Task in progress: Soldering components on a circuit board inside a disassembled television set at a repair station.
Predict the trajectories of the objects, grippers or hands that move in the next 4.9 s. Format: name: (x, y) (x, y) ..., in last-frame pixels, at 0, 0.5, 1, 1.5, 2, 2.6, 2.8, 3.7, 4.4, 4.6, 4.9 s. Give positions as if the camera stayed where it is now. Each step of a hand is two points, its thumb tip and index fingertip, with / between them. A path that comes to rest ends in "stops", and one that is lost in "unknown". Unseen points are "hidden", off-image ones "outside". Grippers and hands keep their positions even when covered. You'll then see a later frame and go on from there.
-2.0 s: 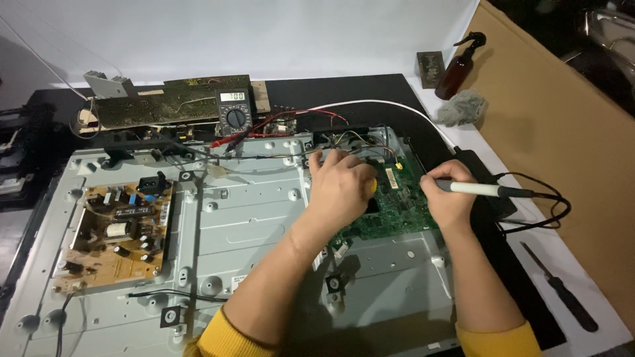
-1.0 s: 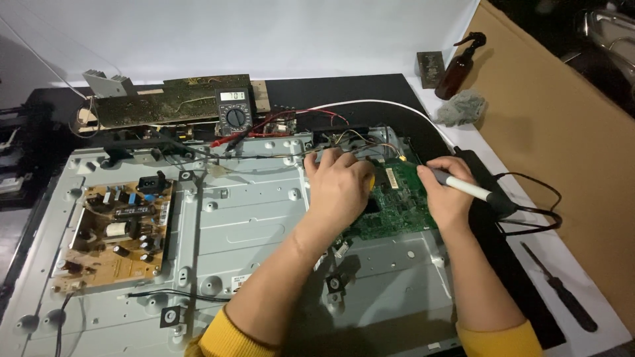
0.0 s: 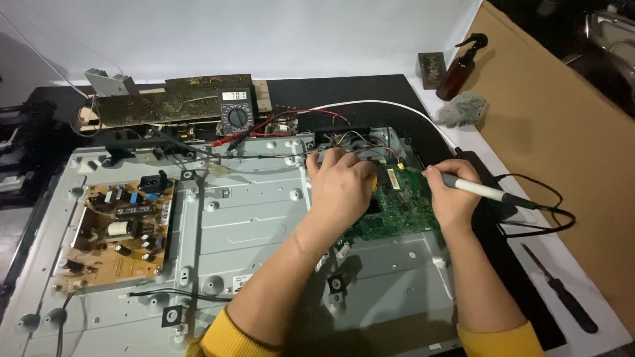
white and grey soldering iron: (470, 187) (467, 185) (444, 184) (469, 186) (465, 185) (461, 187) (461, 188) (468, 186) (463, 186) stops
right hand: (431, 168)/(435, 170) (427, 167)/(435, 166) (411, 172)/(417, 164) (428, 172)/(432, 169) (424, 172)/(427, 169) stops

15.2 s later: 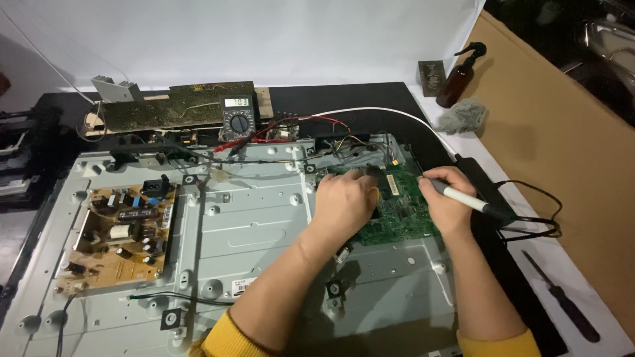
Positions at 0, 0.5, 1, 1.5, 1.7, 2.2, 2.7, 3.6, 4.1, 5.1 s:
white and grey soldering iron: (457, 196) (456, 196) (454, 196) (456, 195) (452, 194) (458, 199) (456, 200) (448, 158) (459, 165) (426, 186)
small yellow solder spool: (375, 196) (375, 197) (375, 196) (348, 166) (350, 169) (329, 198) (323, 197) (314, 193) (325, 196) (319, 197)
left hand: (375, 195)/(369, 190) (374, 194)/(369, 189) (374, 194)/(369, 189) (345, 157)/(350, 150) (349, 161)/(352, 153) (327, 190)/(331, 187) (324, 192)/(324, 189) (307, 192)/(314, 200) (316, 191)/(328, 191) (312, 188)/(319, 193)
right hand: (423, 180)/(425, 176) (421, 182)/(422, 177) (419, 183)/(421, 177) (422, 179)/(425, 174) (419, 181)/(421, 176) (419, 180)/(423, 173) (406, 185)/(415, 177) (399, 157)/(407, 162) (419, 160)/(430, 161) (391, 168)/(390, 161)

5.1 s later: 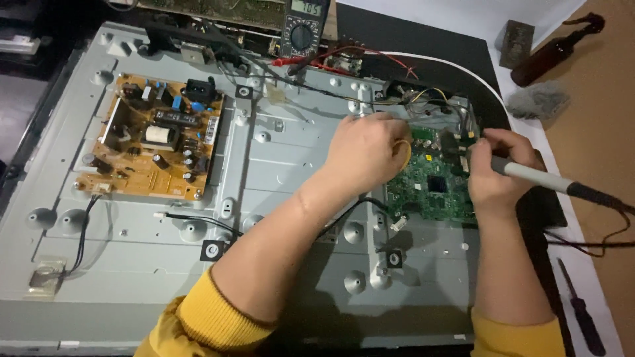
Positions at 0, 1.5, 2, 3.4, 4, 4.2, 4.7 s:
white and grey soldering iron: (524, 173) (562, 158) (552, 155) stops
small yellow solder spool: (401, 154) (398, 160) (398, 162) (400, 162) (400, 162) (400, 161) (404, 167)
left hand: (396, 141)/(400, 149) (401, 150)/(404, 145) (401, 151)/(403, 146) (401, 152)/(407, 147) (404, 152)/(405, 148) (402, 149)/(405, 146) (407, 160)/(411, 153)
right hand: (484, 141)/(488, 133) (508, 139)/(507, 130) (495, 140)/(493, 135) (494, 141)/(490, 134) (492, 142)/(489, 134) (490, 141)/(488, 134) (499, 143)/(494, 136)

